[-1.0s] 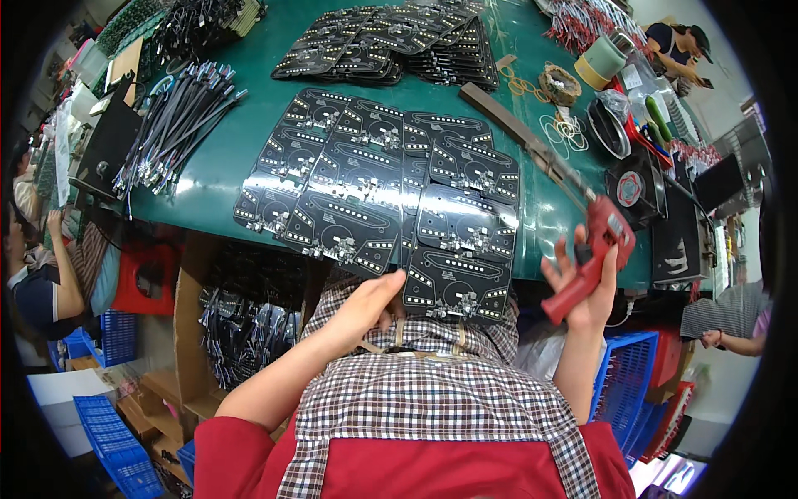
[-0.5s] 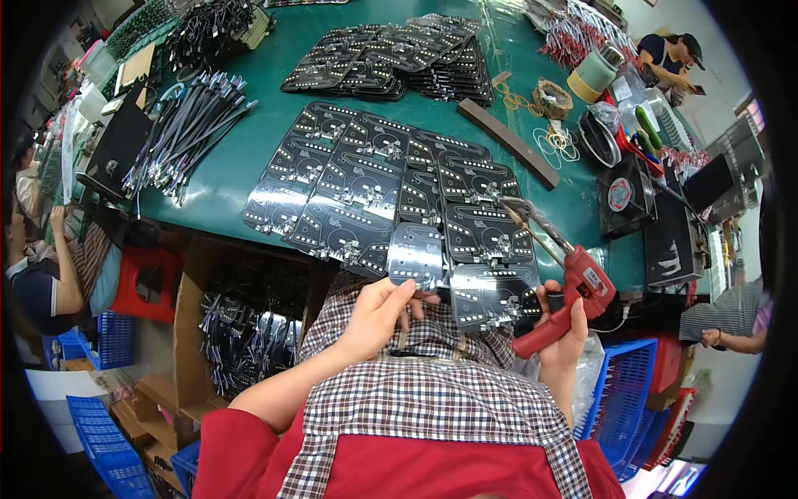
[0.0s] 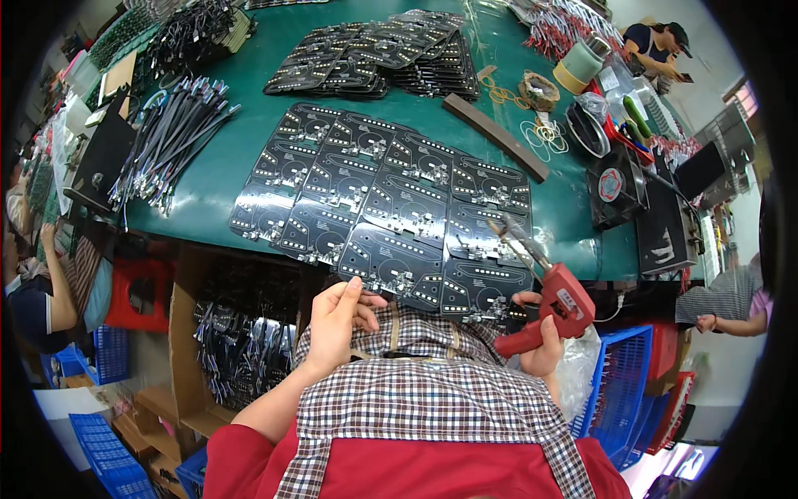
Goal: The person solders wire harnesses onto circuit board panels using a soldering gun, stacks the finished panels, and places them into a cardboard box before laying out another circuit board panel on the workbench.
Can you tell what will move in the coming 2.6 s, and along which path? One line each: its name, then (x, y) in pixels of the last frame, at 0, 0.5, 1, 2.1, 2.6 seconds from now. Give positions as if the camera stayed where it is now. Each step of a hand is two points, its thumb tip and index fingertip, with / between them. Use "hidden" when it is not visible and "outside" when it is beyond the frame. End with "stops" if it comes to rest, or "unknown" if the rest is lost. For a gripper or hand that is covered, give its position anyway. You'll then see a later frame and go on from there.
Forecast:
red soldering gun: (559, 293) (577, 270) (571, 264) (550, 264) (545, 261)
black circuit board panel: (401, 216) (399, 205) (408, 208) (400, 202) (400, 200)
left hand: (353, 278)/(374, 297) (407, 280)/(416, 312) (424, 289)/(435, 319) (416, 322)/(414, 304) (417, 308)/(437, 270)
right hand: (552, 317)/(542, 285) (579, 291)/(561, 262) (575, 285)/(558, 258) (556, 283)/(532, 262) (552, 280)/(528, 260)

